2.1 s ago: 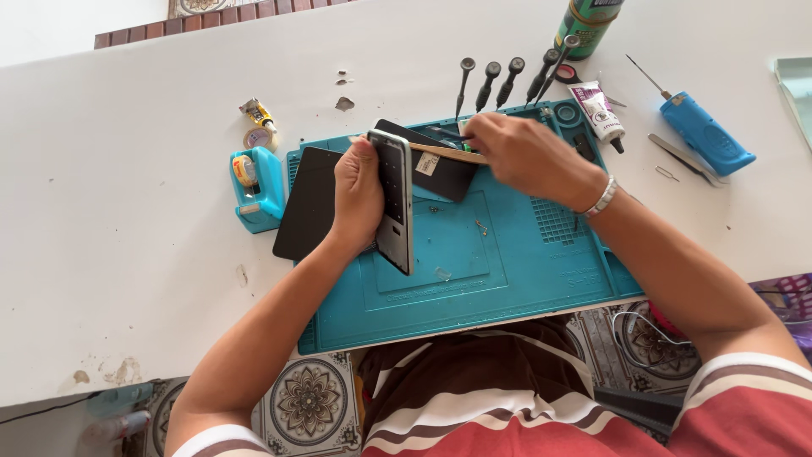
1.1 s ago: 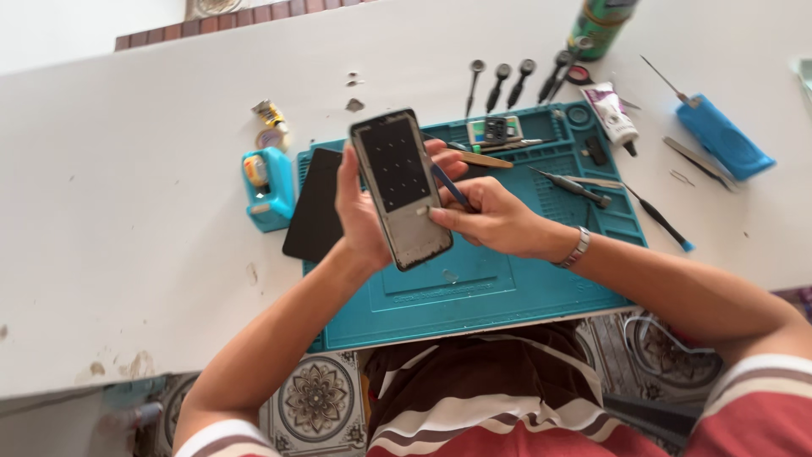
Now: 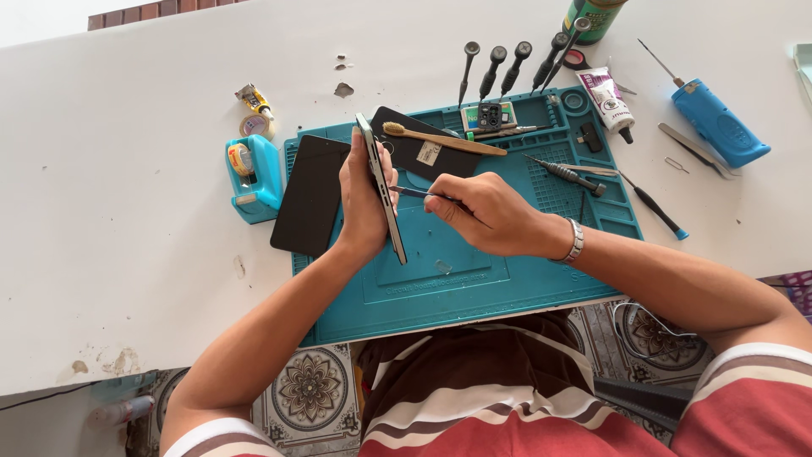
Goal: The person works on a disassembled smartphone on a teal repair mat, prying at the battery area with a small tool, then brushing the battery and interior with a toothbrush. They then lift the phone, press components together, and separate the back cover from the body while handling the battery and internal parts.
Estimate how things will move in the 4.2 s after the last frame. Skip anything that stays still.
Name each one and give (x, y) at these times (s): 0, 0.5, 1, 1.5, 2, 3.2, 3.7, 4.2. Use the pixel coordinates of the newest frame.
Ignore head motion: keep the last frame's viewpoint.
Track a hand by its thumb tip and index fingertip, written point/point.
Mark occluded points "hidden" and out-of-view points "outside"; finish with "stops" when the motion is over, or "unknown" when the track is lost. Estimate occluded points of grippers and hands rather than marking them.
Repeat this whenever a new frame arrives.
smartphone body with battery: (383, 189) (385, 188) (385, 188) (396, 184) (428, 199) (427, 188) (419, 168) (417, 165)
silver-edged phone back housing: (381, 189) (383, 188) (383, 188) (392, 181) (428, 197) (424, 184) (417, 165) (414, 163)
left hand: (353, 135)/(383, 168) (354, 139)/(385, 161) (355, 143)/(386, 160) (368, 146)/(383, 158) (426, 162)/(433, 188) (421, 163)/(428, 173) (419, 160)/(420, 167) (419, 160)/(415, 166)
right hand: (427, 208)/(437, 208) (430, 205)/(437, 217) (431, 201)/(439, 216) (434, 197)/(442, 215) (424, 269)/(435, 223) (416, 281)/(434, 224) (420, 269)/(449, 212) (421, 261)/(447, 246)

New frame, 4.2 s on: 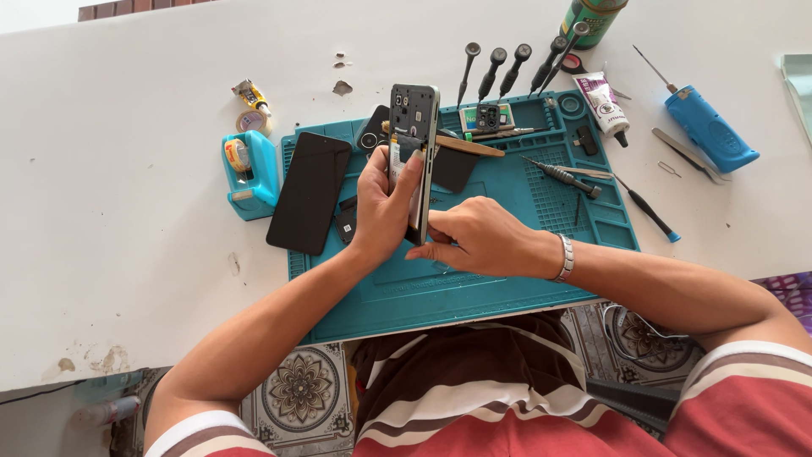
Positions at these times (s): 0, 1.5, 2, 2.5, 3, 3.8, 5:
smartphone body with battery: (414, 165) (402, 159) (400, 155) (406, 162) (403, 161) (404, 157) (390, 148)
silver-edged phone back housing: (411, 163) (398, 155) (397, 152) (403, 158) (400, 159) (401, 155) (387, 145)
left hand: (416, 160)/(412, 166) (384, 154)/(401, 169) (386, 145)/(400, 161) (391, 154)/(407, 173) (385, 156)/(407, 176) (382, 159)/(405, 181) (369, 143)/(391, 160)
right hand: (416, 261)/(443, 246) (410, 249)/(439, 244) (420, 241)/(450, 240) (414, 247)/(435, 251) (414, 247)/(434, 243) (417, 242)/(445, 241) (406, 238)/(433, 234)

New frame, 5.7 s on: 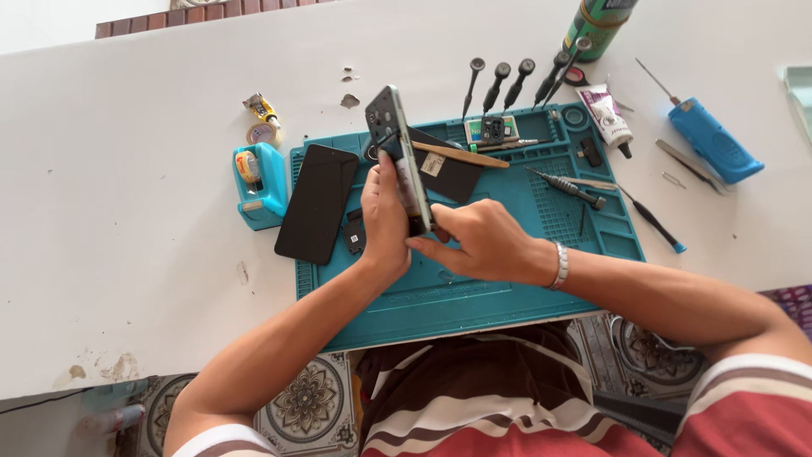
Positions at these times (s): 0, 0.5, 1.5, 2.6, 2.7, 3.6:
smartphone body with battery: (405, 163) (425, 186) (445, 209) (445, 192) stops
silver-edged phone back housing: (401, 160) (421, 182) (441, 205) (438, 187) (437, 183) (404, 142)
left hand: (382, 158)/(402, 177) (425, 182)/(425, 183) (449, 213)/(456, 191) (459, 213)/(439, 160) (452, 199)/(434, 157) (363, 125)/(377, 144)
right hand: (414, 248)/(449, 238) (427, 236)/(440, 229) (452, 220)/(453, 220) (450, 186)/(454, 194) (458, 180)/(455, 190) (459, 171)/(462, 191)

